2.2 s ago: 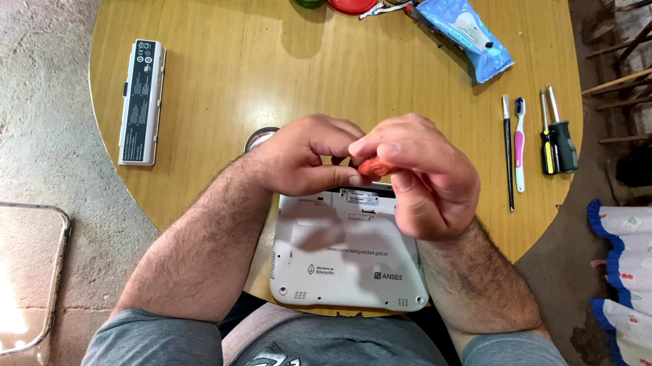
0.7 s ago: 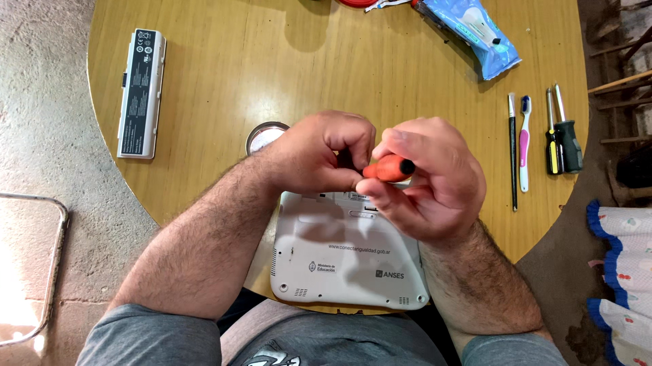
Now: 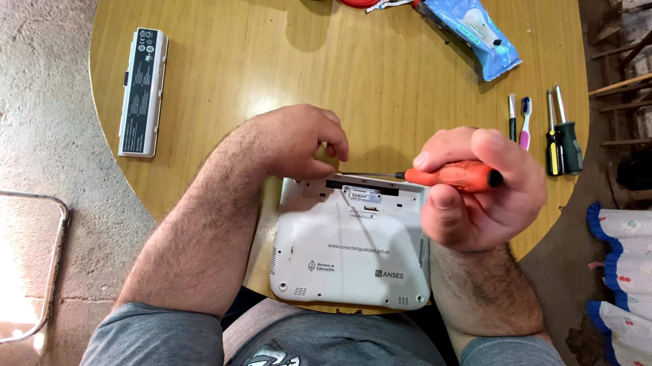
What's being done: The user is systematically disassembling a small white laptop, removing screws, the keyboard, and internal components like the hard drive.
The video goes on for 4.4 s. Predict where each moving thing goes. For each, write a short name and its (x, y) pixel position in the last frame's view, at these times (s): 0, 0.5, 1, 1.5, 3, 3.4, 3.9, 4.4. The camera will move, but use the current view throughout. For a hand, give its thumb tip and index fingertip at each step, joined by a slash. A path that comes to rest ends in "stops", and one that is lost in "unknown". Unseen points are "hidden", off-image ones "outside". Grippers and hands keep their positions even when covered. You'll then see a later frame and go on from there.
orange-handled screwdriver: (428, 177) (386, 179) (386, 180) (384, 185) (378, 187) (381, 187) (418, 190) (444, 191)
left hand: (324, 167)/(338, 163) (344, 178)/(357, 180) (350, 185)/(358, 182) (336, 172)/(355, 178) (336, 173)/(353, 182) (336, 173)/(353, 183) (327, 184)/(340, 177) (312, 157)/(306, 167)
right hand: (443, 192)/(483, 135) (381, 190)/(395, 149) (381, 191)/(396, 150) (379, 196)/(393, 158) (376, 199)/(388, 161) (378, 197)/(390, 162) (431, 211)/(466, 164) (473, 220)/(535, 182)

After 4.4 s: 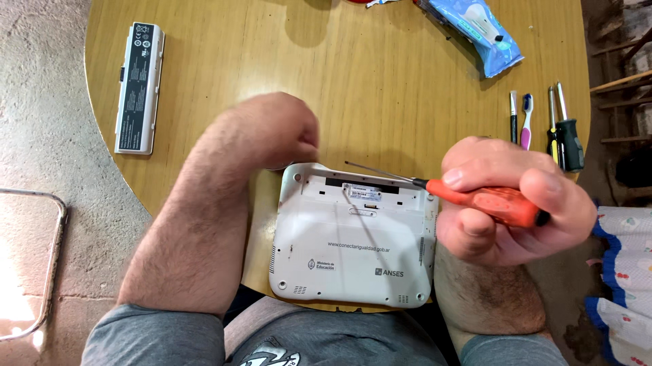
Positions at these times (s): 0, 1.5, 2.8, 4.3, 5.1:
small white laptop: (351, 237) (351, 237) (373, 247) (364, 266) (365, 257)
orange-handled screwdriver: (448, 191) (473, 213) stops
round metal screw tin: hidden (252, 146) (279, 186) stops
left hand: (311, 155)/(305, 164) (248, 125)/(256, 101) (367, 316)/(414, 237) (305, 341)/(280, 242) (306, 315)/(310, 274)
right hand: (477, 220)/(542, 182) (461, 244)/(461, 240) (409, 313)/(449, 278) (397, 334)/(433, 277) (415, 329)/(446, 273)

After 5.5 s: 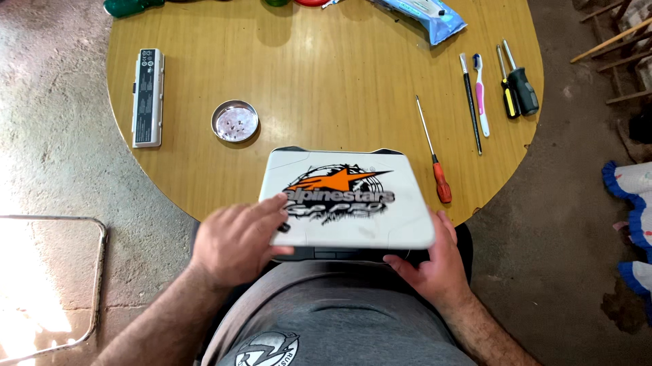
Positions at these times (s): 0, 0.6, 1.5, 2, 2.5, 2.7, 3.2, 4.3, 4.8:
small white laptop: (341, 203) (335, 174) (342, 212) (344, 206) (328, 177) (276, 184) (328, 220) (331, 221) (333, 222)
orange-handled screwdriver: (435, 159) (435, 159) (435, 159) (435, 159) (435, 159) (435, 159) (435, 159) (488, 210) (435, 188)
left hand: (293, 248)/(287, 211) (273, 64)/(250, 90) (284, 270)/(290, 233) (305, 278)/(309, 220) (269, 291)/(311, 192) (196, 240)/(261, 188) (271, 236)/(266, 216) (295, 195)/(293, 163) (298, 201)/(291, 157)
right hand: (386, 260)/(422, 206) (385, 260)/(399, 227) (384, 258)/(415, 206) (398, 254)/(417, 228) (339, 274)/(331, 235) (314, 285)/(293, 257) (429, 187)/(438, 161) (460, 202)/(500, 206) (408, 178)/(397, 177)

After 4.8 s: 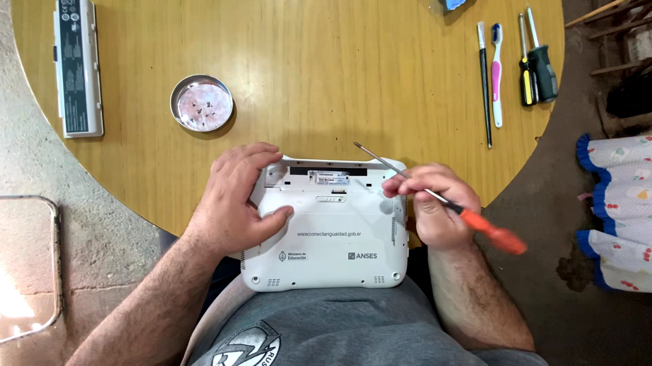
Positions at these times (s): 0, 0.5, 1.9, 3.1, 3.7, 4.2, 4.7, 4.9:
orange-handled screwdriver: (455, 208) (462, 200) (455, 188) (366, 151) (358, 161) (342, 210) (486, 134) (463, 139)
right hand: (422, 193)/(407, 187) (431, 197)/(414, 193) (383, 183)/(387, 183) (302, 174)/(305, 176) (298, 178)/(301, 179) (295, 188)/(290, 191) (446, 164)/(436, 192) (461, 171)/(453, 169)

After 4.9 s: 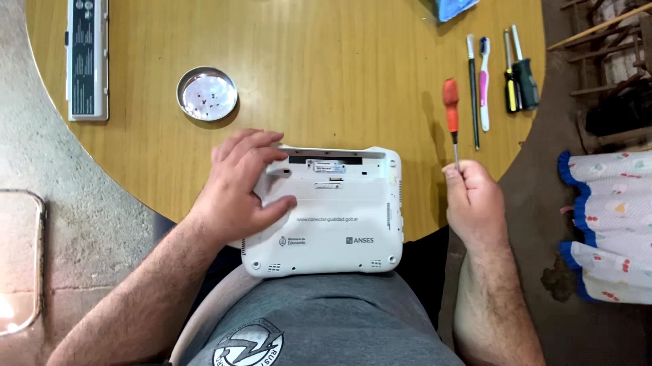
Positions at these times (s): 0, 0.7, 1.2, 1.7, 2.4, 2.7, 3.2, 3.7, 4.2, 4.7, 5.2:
small white laptop: (324, 211) (334, 214) (384, 166) (297, 210) (310, 217) (320, 217) (327, 184) (330, 168) (332, 162) (334, 166) (336, 167)
left hand: (296, 197)/(284, 156) (334, 278)/(376, 199) (392, 290)/(361, 139) (302, 285)/(316, 239) (258, 281)/(262, 230) (265, 279)/(265, 252) (266, 273)/(252, 286) (266, 273)/(255, 281) (242, 260)/(225, 244) (274, 265)/(267, 183) (272, 239)/(259, 177)
right hand: (452, 169)/(445, 168) (432, 221)/(446, 211) (343, 296)/(366, 223) (357, 297)/(368, 238) (388, 270)/(388, 236) (413, 240)/(408, 209) (452, 108)/(440, 116) (443, 50)/(446, 84) (421, 188)/(418, 175) (379, 256)/(390, 188) (383, 243)/(391, 190)

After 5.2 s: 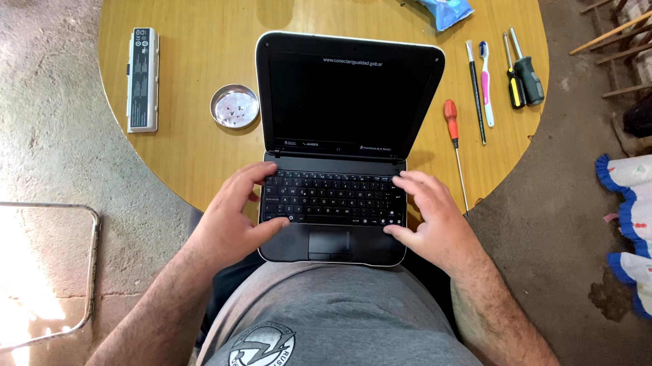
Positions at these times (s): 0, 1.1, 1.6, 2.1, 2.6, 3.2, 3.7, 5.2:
black laptop keyboard: (333, 198) (335, 195) (326, 180) (325, 183) (328, 184) (327, 172) (329, 169) (332, 184)
left hand: (286, 225)/(274, 169) (260, 172)/(263, 167) (253, 171)/(257, 159) (260, 206)/(251, 212) (313, 210)/(303, 201) (311, 201)/(310, 187) (310, 202)/(312, 183) (322, 208)/(324, 197)
right hand: (390, 231)/(393, 180) (391, 226)/(390, 181) (391, 202)/(384, 185) (383, 203)/(382, 184) (379, 203)/(383, 187) (377, 201)/(383, 190) (377, 201)/(381, 192) (400, 199)/(401, 199)

